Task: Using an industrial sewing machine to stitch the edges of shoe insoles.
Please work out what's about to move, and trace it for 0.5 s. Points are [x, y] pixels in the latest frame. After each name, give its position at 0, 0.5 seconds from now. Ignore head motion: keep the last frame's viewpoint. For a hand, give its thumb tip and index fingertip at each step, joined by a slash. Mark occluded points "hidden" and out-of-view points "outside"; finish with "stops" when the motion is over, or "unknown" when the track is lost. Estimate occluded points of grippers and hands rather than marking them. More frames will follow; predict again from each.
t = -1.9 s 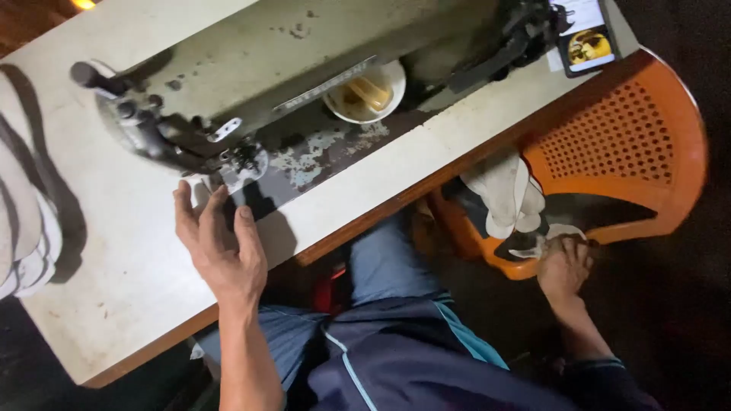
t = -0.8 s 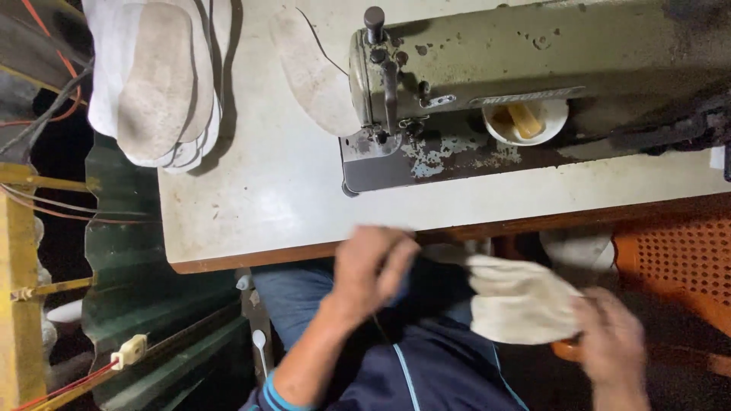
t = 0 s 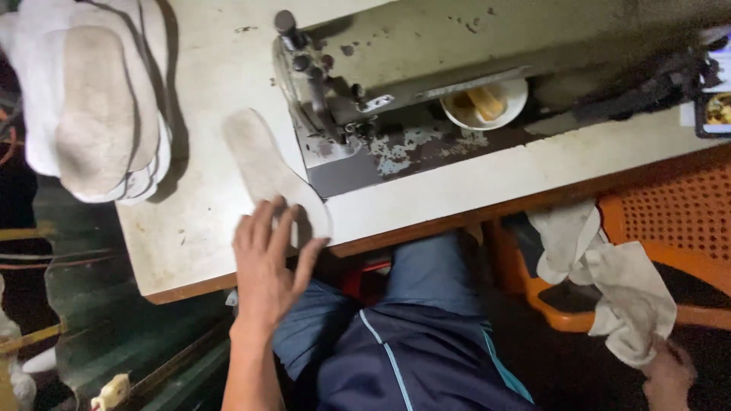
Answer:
beige shoe insole: [274, 180] [322, 213]
left hand: [323, 241]/[296, 207] [347, 242]/[319, 189]
right hand: [655, 336]/[662, 338] [653, 309]/[702, 319]

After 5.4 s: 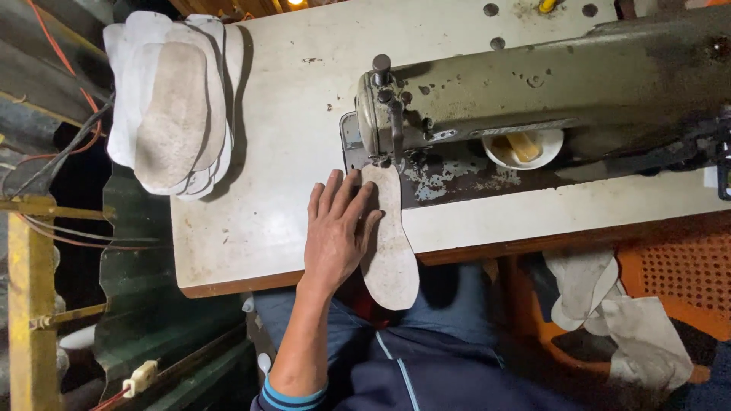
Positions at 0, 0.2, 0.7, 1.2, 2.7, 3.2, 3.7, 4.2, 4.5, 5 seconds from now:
beige shoe insole: [386, 234] [384, 234] [382, 227] [380, 217] [376, 186] [375, 180] [374, 171] [372, 170] [372, 171] [365, 172]
left hand: [380, 213]/[370, 186] [374, 211]/[366, 185] [370, 213]/[365, 186] [375, 218]/[370, 192] [399, 261]/[386, 220] [395, 248]/[378, 208] [388, 237]/[368, 193] [382, 226]/[363, 179] [381, 217]/[361, 172] [353, 171]/[353, 143]

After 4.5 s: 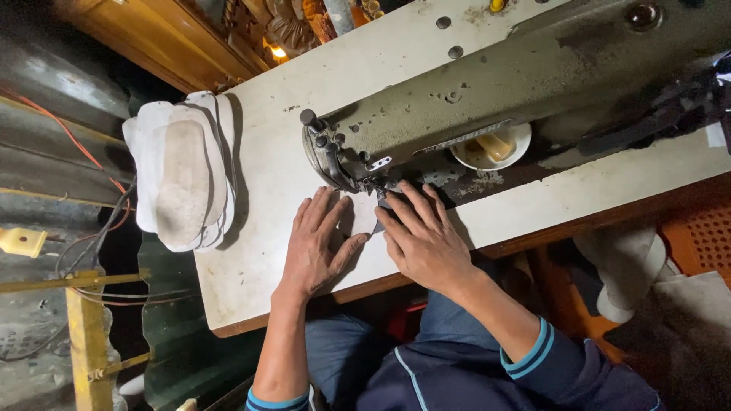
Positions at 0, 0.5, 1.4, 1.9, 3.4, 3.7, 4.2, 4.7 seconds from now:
beige shoe insole: [352, 196] [349, 197] [323, 183] [312, 181] [313, 212] [317, 218] [339, 230] [351, 237]
left hand: [369, 237]/[346, 198] [340, 198]/[338, 171] [336, 199]/[327, 175] [335, 215]/[324, 191] [342, 234]/[333, 212] [344, 241]/[331, 218] [358, 256]/[343, 232] [365, 288]/[351, 261]
right hand: [387, 234]/[377, 213] [380, 237]/[376, 212] [375, 240]/[374, 210] [374, 240]/[374, 208] [374, 240]/[375, 209] [374, 240]/[375, 209] [377, 238]/[376, 209] [385, 235]/[377, 204]

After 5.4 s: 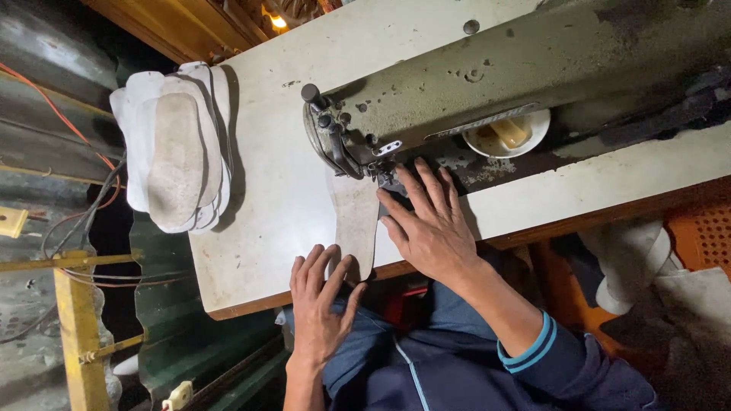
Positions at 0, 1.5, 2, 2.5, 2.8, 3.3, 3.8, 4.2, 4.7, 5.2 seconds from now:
beige shoe insole: [355, 215] [354, 192] [353, 189] [352, 188] [355, 187] [336, 169] [328, 163] [321, 174] [313, 204] [347, 228]
left hand: [362, 285]/[349, 258] [366, 247]/[355, 226] [365, 234]/[353, 215] [365, 224]/[354, 205] [362, 217]/[353, 197] [328, 192]/[329, 176] [335, 180]/[335, 162] [344, 186]/[332, 160] [341, 206]/[331, 184] [358, 227]/[349, 204]

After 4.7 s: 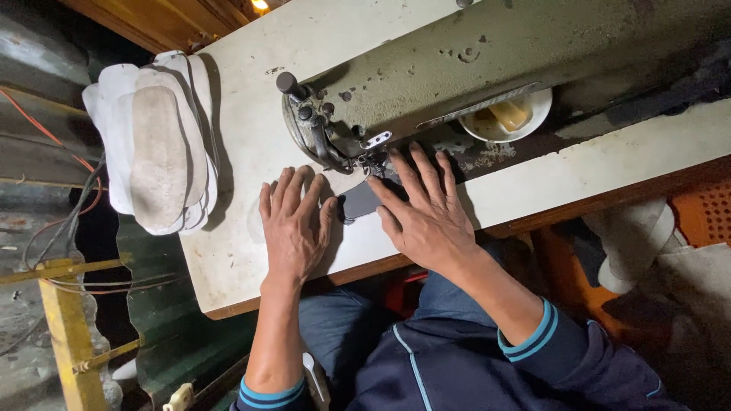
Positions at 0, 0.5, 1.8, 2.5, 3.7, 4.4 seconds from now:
beige shoe insole: [306, 200] [343, 224] [359, 204] [360, 188] [352, 184] [344, 156]
left hand: [335, 201]/[323, 178] [354, 222]/[343, 199] [376, 234]/[359, 204] [362, 223]/[349, 191] [340, 192]/[336, 179] [334, 179]/[334, 164]
right hand: [381, 212]/[372, 183] [381, 211]/[373, 185] [396, 203]/[379, 188] [397, 202]/[385, 188] [383, 209]/[377, 184] [381, 208]/[374, 184]

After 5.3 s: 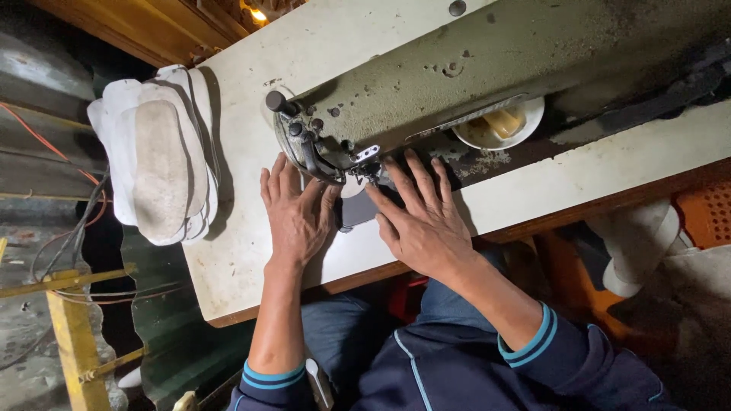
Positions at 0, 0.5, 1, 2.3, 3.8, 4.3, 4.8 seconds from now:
beige shoe insole: [314, 160] [301, 192] [311, 217] [351, 218] [350, 198] [350, 193] [351, 190]
left hand: [336, 188]/[329, 181] [341, 209]/[333, 186] [347, 217]/[341, 192] [377, 254]/[358, 223] [365, 234]/[344, 187] [367, 224]/[336, 177] [360, 214]/[332, 167]

